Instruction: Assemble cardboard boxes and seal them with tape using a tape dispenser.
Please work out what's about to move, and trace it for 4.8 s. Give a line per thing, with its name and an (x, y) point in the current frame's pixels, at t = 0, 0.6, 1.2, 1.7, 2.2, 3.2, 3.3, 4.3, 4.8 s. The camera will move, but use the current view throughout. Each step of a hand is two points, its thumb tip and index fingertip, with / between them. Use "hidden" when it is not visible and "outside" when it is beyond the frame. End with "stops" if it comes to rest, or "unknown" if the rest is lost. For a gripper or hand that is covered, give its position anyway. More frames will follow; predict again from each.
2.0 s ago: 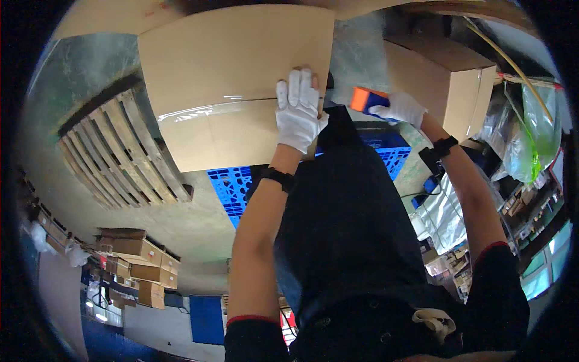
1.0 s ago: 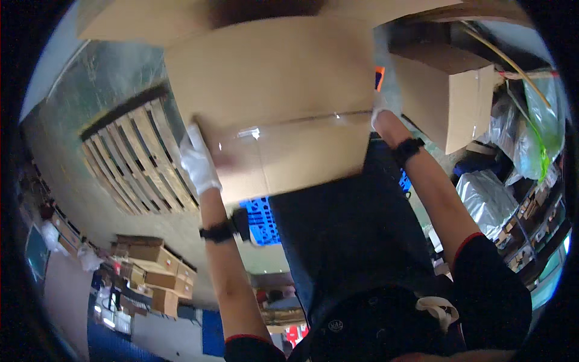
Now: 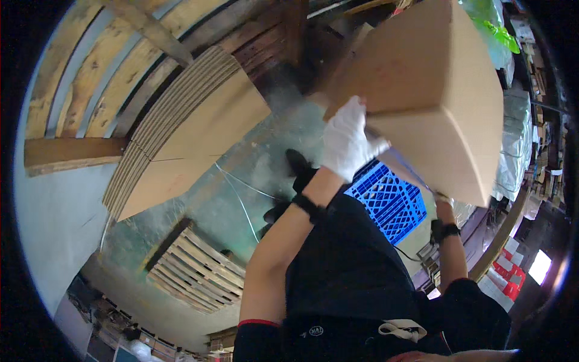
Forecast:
orange and blue tape dispenser: hidden hidden (284, 141) (226, 141) (271, 178) (217, 191) (218, 191) (223, 189) (252, 201)
brown cardboard box: (425, 104) (425, 87) (402, 78) stops
brown cardboard box: hidden hidden (187, 158) (198, 204) (222, 241) (239, 223) (238, 224) (230, 214) (233, 208)
left hand: (383, 147)/(364, 103) (305, 120)/(297, 107) (186, 150)/(176, 149) (187, 223)/(184, 239) (207, 274)/(192, 266) (260, 269)/(249, 261) (266, 278)/(252, 269) (241, 218)/(215, 213) (221, 225)/(218, 219)
right hand: (439, 190)/(433, 189) (429, 152)/(424, 151) (291, 160)/(288, 135) (243, 157)/(237, 137) (273, 208)/(279, 188) (231, 195)/(230, 194) (231, 192)/(229, 192) (233, 207)/(239, 192) (257, 208)/(266, 199)

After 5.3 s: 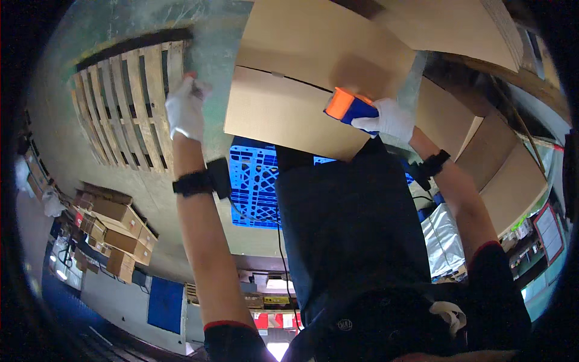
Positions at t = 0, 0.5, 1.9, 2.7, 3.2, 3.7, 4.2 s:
orange and blue tape dispenser: (351, 109) (344, 111) (311, 99) (388, 132) (385, 113) hidden hidden
brown cardboard box: (312, 81) (306, 84) (319, 88) (302, 91) (316, 87) (310, 124) hidden
left hand: (192, 74)/(200, 70) (320, 99)/(333, 93) (245, 59)/(231, 49) (373, 128)/(385, 113) (239, 46)/(218, 43) (133, 181)/(136, 162) unknown
right hand: (355, 125)/(366, 124) (349, 127)/(358, 121) (310, 116)/(340, 123) (385, 138)/(396, 146) (378, 104)/(370, 114) (388, 127)/(373, 119) (480, 240)/(482, 221)

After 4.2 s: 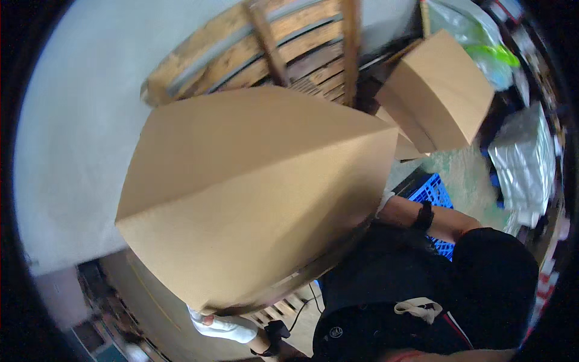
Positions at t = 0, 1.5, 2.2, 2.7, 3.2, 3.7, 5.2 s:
orange and blue tape dispenser: hidden (412, 173) (343, 132) (272, 127) (314, 169) (330, 165) (253, 226)
brown cardboard box: (258, 195) (367, 128) stops
brown cardboard box: hidden hidden (257, 163) (261, 183) (277, 219) (291, 224) (276, 234)
left hand: (198, 318)/(195, 297) (298, 231)/(297, 232) (255, 163)/(243, 153) (268, 181)/(261, 182) (262, 248)/(259, 246) (270, 266)/(254, 258) (301, 256)/(278, 257)
right hand: (402, 169)/(386, 165) (407, 180)/(406, 186) (346, 151)/(348, 146) (284, 148)/(283, 127) (322, 183)/(316, 166) (331, 186)/(337, 178) (265, 235)/(269, 224)

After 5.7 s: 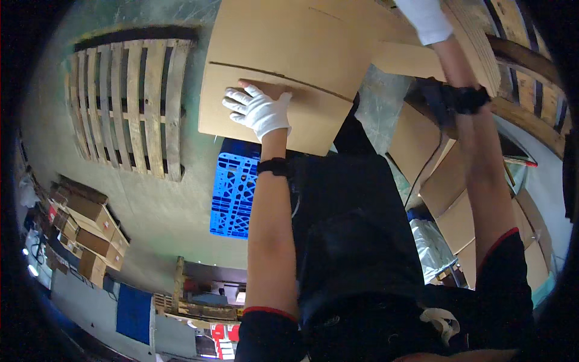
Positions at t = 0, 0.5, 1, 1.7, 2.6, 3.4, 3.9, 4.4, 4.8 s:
orange and blue tape dispenser: (290, 42) (315, 42) (322, 97) (234, 78) (368, 122) (382, 102) (363, 63) outside (392, 106)
brown cardboard box: (285, 72) (289, 80) (290, 79) (283, 92) (281, 83) (304, 75) (189, 94) outside outside
left hand: (287, 95)/(238, 81) (295, 97)/(274, 61) (269, 86)/(265, 74) (198, 61)/(194, 57) (347, 120)/(343, 86) (243, 42)/(229, 41) (89, 184)/(91, 176) (182, 40)/(184, 33) (358, 56)/(356, 47)
right hand: outside (306, 69)/(320, 63) (324, 104)/(333, 106) (236, 89)/(271, 96) (371, 129)/(384, 130) (371, 94)/(366, 96) (309, 77)/(302, 78) outside (386, 118)/(380, 115)

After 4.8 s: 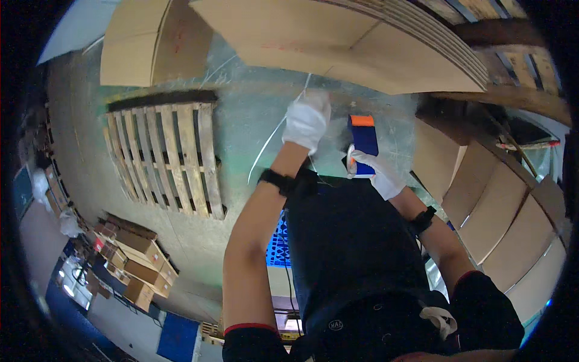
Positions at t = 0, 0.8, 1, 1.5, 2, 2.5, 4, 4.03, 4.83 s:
orange and blue tape dispenser: (363, 141) (429, 41) (410, 85) (413, 141) (428, 175) (297, 111) (314, 160) (329, 152) (264, 140)
brown cardboard box: hidden (344, 65) (335, 102) (313, 142) (317, 154) (298, 154) (292, 145) (308, 134) (305, 140)
left hand: (328, 105)/(325, 97) (349, 60)/(338, 45) (255, 99)/(237, 93) (194, 181)/(186, 168) (309, 146)/(287, 120) (271, 201)/(267, 181) (281, 138)/(273, 124) (275, 136)/(268, 126) (233, 112)/(224, 114)
right hand: (357, 154)/(354, 152) (418, 71)/(437, 56) (403, 114)/(421, 107) (364, 165)/(387, 160) (407, 184)/(418, 168) (309, 129)/(309, 126) (329, 160)/(338, 161) (331, 161)/(339, 161) (261, 153)/(288, 156)

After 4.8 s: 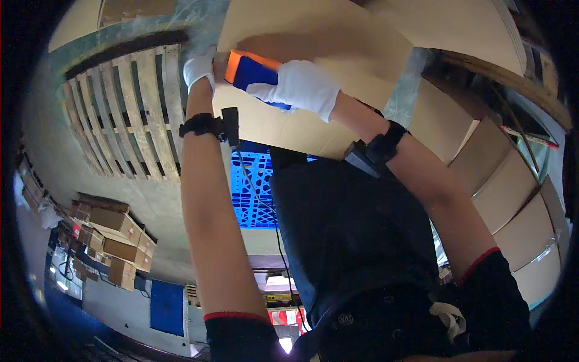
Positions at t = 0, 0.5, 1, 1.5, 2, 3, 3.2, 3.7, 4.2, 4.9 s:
orange and blue tape dispenser: (255, 76) (361, 112) (395, 130) (374, 103) (369, 86) outside (400, 31) (501, 78) (498, 13) (476, 106)
brown cardboard box: (308, 80) (301, 80) (302, 74) (290, 74) (268, 97) hidden hidden hidden hidden hidden
brown cardboard box: hidden hidden hidden hidden hidden hidden hidden outside outside (314, 97)
left hand: (210, 44)/(197, 49) (221, 54)/(205, 47) (363, 121)/(374, 91) (343, 83)/(344, 71) (134, 188)/(133, 172) unknown
right hand: (251, 94)/(289, 99) (361, 128)/(375, 133) (394, 140)/(403, 138) (364, 103)/(370, 108) (385, 93)/(373, 94) (270, 12)/(290, 15) (387, 87)/(385, 82) (492, 92)/(495, 79) (487, 30)/(502, 15) (438, 120)/(445, 121)

